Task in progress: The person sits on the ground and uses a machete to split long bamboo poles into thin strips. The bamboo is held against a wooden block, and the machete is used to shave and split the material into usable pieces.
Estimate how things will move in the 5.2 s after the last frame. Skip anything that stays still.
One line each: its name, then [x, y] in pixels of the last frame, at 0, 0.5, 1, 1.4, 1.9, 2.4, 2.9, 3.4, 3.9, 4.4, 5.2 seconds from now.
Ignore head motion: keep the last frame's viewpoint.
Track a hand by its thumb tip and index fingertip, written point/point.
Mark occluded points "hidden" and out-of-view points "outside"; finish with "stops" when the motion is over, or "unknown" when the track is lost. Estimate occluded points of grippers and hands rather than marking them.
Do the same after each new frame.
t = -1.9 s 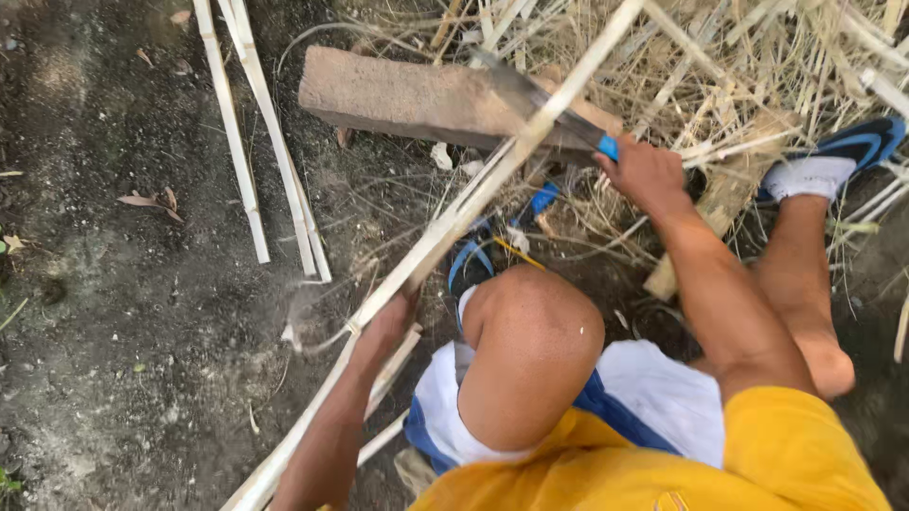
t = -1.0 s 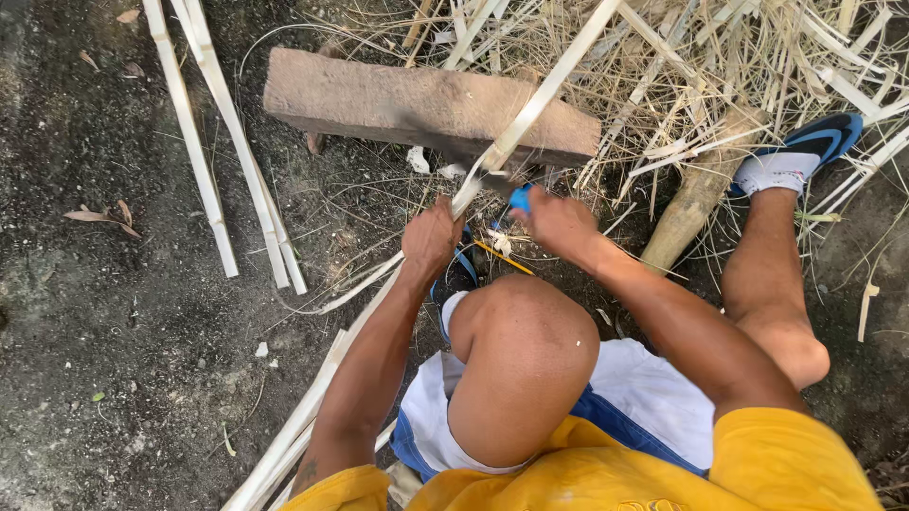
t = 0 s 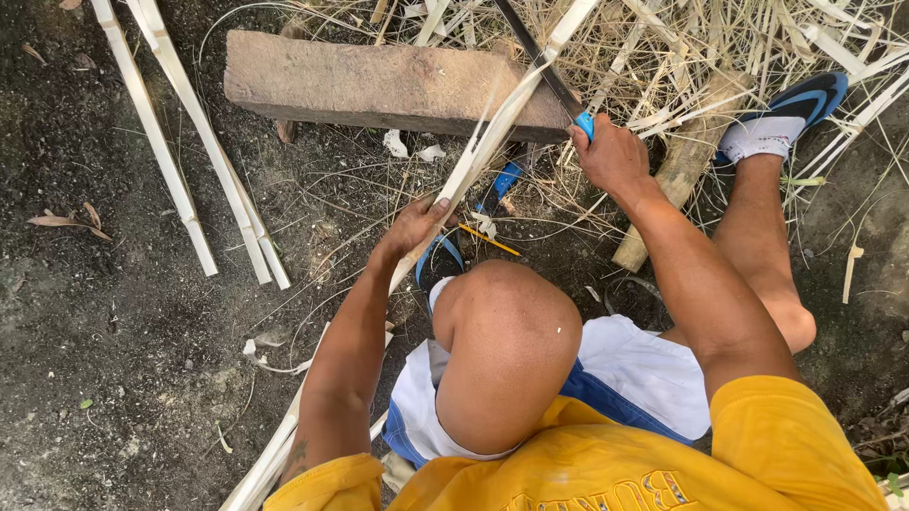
machete with blue handle: [548, 74] [441, 174] [489, 113] [419, 194] [547, 79] [539, 95] [631, 63] [563, 102] [472, 115] [475, 131] [520, 148]
long bamboo strip: [443, 206] [439, 223] [428, 242] [419, 255] [406, 262] [413, 260] [410, 257] [458, 230] [458, 230] [458, 230] [472, 212]
short white bamboo offcut: hidden hidden hidden hidden hidden hidden [477, 75] [453, 148] [437, 85] [432, 114] [426, 38]
left hand: [450, 200]/[450, 202] [440, 226]/[447, 252] [427, 247]/[430, 269] [414, 266]/[412, 287] [398, 273]/[408, 294] [408, 268]/[414, 290] [404, 269]/[411, 284] [428, 187]/[411, 163] [407, 146]/[409, 147] [397, 159]/[395, 161] [471, 215]/[460, 200]
right hand: [574, 129]/[595, 142] [513, 198]/[537, 185] [517, 167]/[543, 169] [514, 193]/[534, 182] [573, 139]/[600, 143] [572, 161]/[598, 159] [624, 119]/[643, 135] [567, 173]/[582, 182] [511, 177]/[524, 186] [517, 192]/[529, 207] [552, 223]/[562, 226]

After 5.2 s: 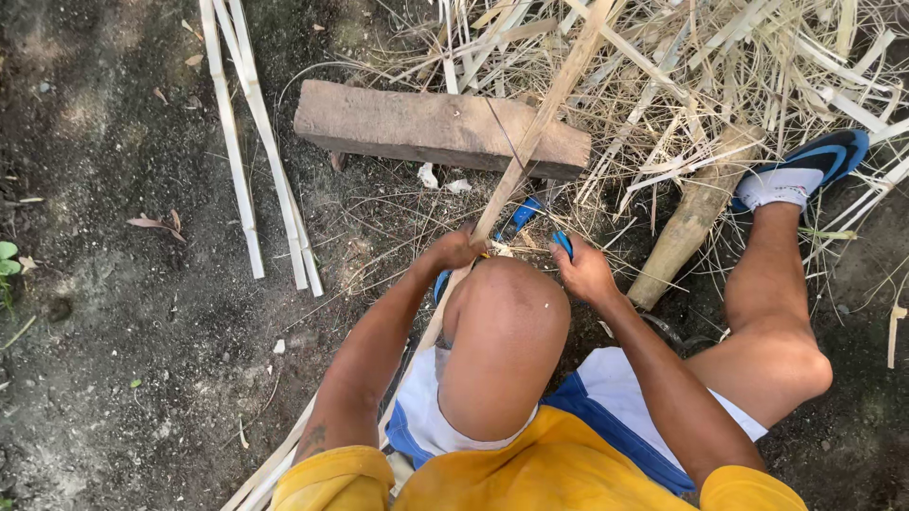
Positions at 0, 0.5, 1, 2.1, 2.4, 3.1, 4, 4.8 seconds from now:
machete with blue handle: [525, 177] [539, 130] [463, 205] [447, 223] [451, 222] [539, 136] [476, 208] [501, 164]
long bamboo strip: [480, 233] [445, 238] [441, 248] [447, 249] [443, 256] [425, 269] [416, 271] [429, 254]
left hand: [483, 239]/[474, 226] [450, 265]/[440, 235] [440, 264]/[439, 257] [451, 263]/[452, 271] [443, 266]/[443, 277] [431, 286]/[422, 265] [407, 294]/[405, 282] [431, 261]/[434, 267]
right hand: [553, 245]/[564, 250] [568, 204]/[589, 200] [523, 231]/[547, 224] [514, 255]/[536, 244] [522, 251]/[543, 241] [571, 191]/[593, 199] [553, 225]/[573, 218] [536, 202]/[556, 205]

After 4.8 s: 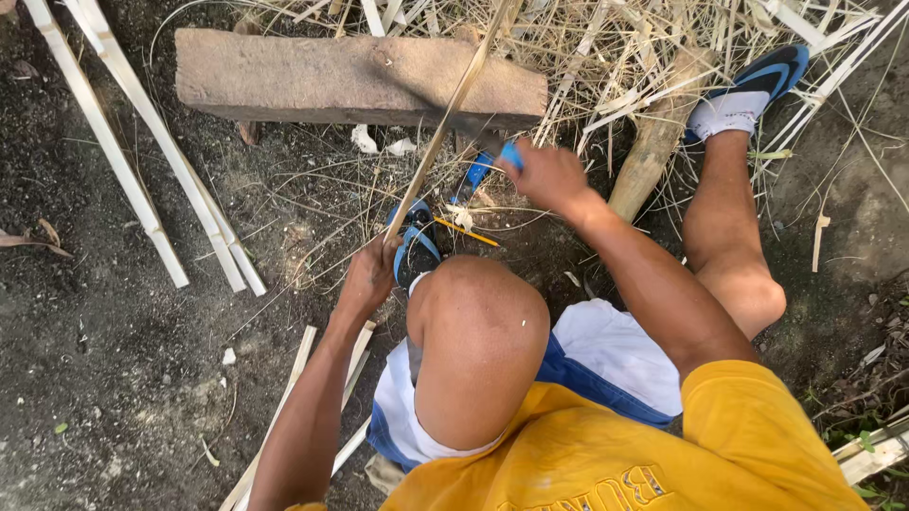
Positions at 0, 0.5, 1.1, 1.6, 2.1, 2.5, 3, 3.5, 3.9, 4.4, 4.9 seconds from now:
machete with blue handle: [454, 121] [552, 40] [478, 72] [468, 139] [537, 70] [404, 189] [431, 113] [503, 73] [428, 162] [496, 85] [410, 203]
long bamboo strip: [389, 238] [363, 262] [340, 257] [169, 65] [421, 108] [436, 130] [411, 173] [429, 170] [441, 169] [425, 175] [414, 195]
left hand: [391, 242]/[396, 246] [361, 269]/[361, 271] [377, 193]/[390, 179] [243, 104]/[258, 94] [399, 198]/[379, 188] [408, 198]/[399, 206] [378, 255]/[371, 262] [383, 265]/[389, 276] [401, 260]/[398, 273] [402, 252]/[380, 239] [391, 255]/[378, 251]
right hand: [499, 162]/[520, 161] [562, 103]/[586, 115] [523, 144]/[541, 144] [520, 213]/[540, 204] [543, 170]/[560, 170] [495, 211]/[513, 199] [493, 179]/[516, 174] [546, 129]/[572, 136] [488, 196]/[508, 185] [540, 146]/[566, 151] [493, 199]/[514, 184]

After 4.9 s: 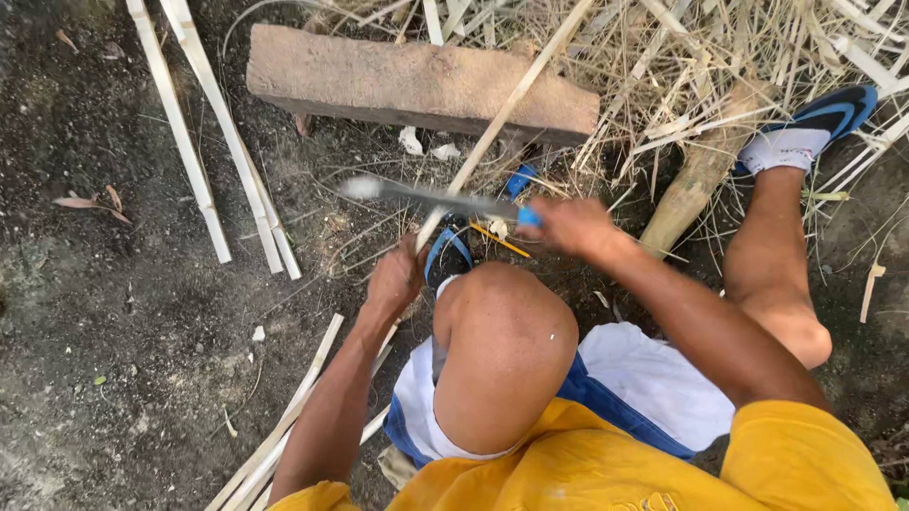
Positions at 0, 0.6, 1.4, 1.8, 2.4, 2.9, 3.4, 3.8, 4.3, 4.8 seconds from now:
machete with blue handle: [447, 200] [578, 72] [515, 91] [522, 92] [501, 121] [545, 106] [535, 99] [560, 94] [542, 106] [493, 142]
long bamboo strip: [452, 193] [422, 217] [445, 205] [492, 151] [443, 199] [444, 214] [428, 228] [419, 237] [476, 177] [423, 225]
left hand: [423, 249]/[410, 244] [382, 287]/[378, 277] [410, 277]/[409, 279] [487, 176]/[494, 162] [418, 244]/[410, 238] [423, 252]/[406, 259] [410, 258]/[403, 263] [393, 277]/[388, 264] [482, 179]/[475, 149] [421, 240]/[414, 243]
right hand: [530, 206]/[553, 193] [601, 140]/[630, 146] [566, 158]/[592, 158] [549, 166]/[574, 163] [548, 178]/[570, 179] [575, 158]/[598, 167] [569, 155]/[592, 148] [594, 153]/[621, 157] [568, 177]/[590, 181] [539, 199]/[560, 189]

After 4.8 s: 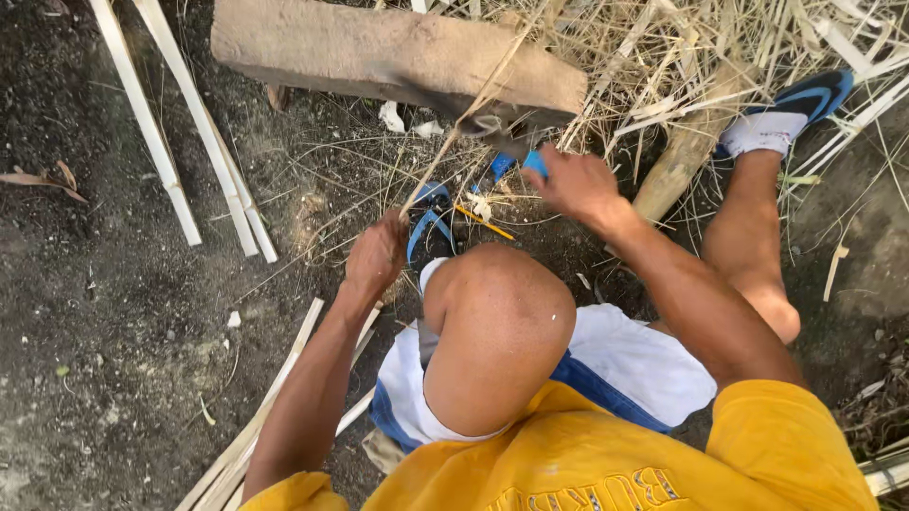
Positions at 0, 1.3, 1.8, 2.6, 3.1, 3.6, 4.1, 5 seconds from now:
machete with blue handle: [476, 125] [467, 136] [573, 64] [603, 54] [580, 69] [495, 95] [426, 192] [517, 112]
long bamboo strip: [405, 210] [415, 216] [397, 240] [388, 254] [441, 217] [416, 231] [412, 250] [391, 248]
left hand: [402, 226]/[396, 229] [416, 224]/[403, 229] [394, 255]/[389, 260] [369, 295]/[359, 294] [464, 182]/[468, 195] [424, 234]/[422, 254] [413, 242]/[414, 259] [406, 239]/[396, 240]
right hand: [522, 184]/[543, 174] [514, 197]/[539, 190] [595, 121]/[618, 135] [609, 106]/[631, 120] [582, 130]/[601, 138] [535, 173]/[556, 174] [514, 213]/[525, 197] [554, 173]/[571, 172]

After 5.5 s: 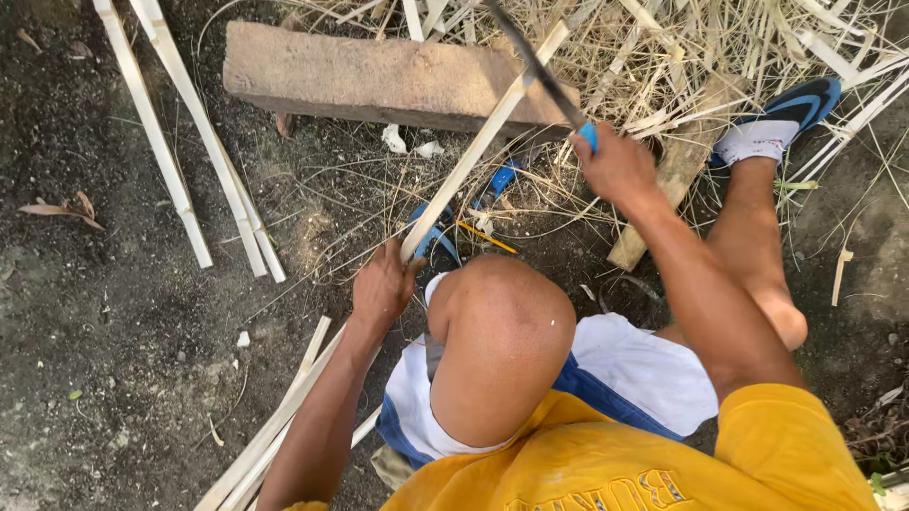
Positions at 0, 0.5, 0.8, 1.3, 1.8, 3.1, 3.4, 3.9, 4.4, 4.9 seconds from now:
machete with blue handle: [545, 77] [502, 108] [592, 55] [545, 94] [493, 150] [416, 163] [411, 161] [418, 167] [430, 159] [438, 151]
long bamboo strip: [401, 261] [388, 265] [367, 280] [388, 273] [385, 282] outside stops
left hand: [420, 258]/[396, 252] [404, 248]/[389, 252] [375, 274]/[361, 273] [398, 266]/[388, 258] [413, 272]/[413, 278] [382, 310]/[366, 285] [420, 292]/[423, 274] [427, 289]/[429, 287] [353, 207]/[350, 191] [421, 251]/[394, 188]
right hand: [578, 139]/[599, 150] [539, 167]/[558, 168] [596, 129]/[622, 128] [564, 134]/[592, 135] [525, 186]/[546, 176] [476, 206]/[494, 201] [481, 210]/[500, 207] [478, 212]/[499, 215] [486, 209]/[505, 212] [493, 210]/[507, 213]

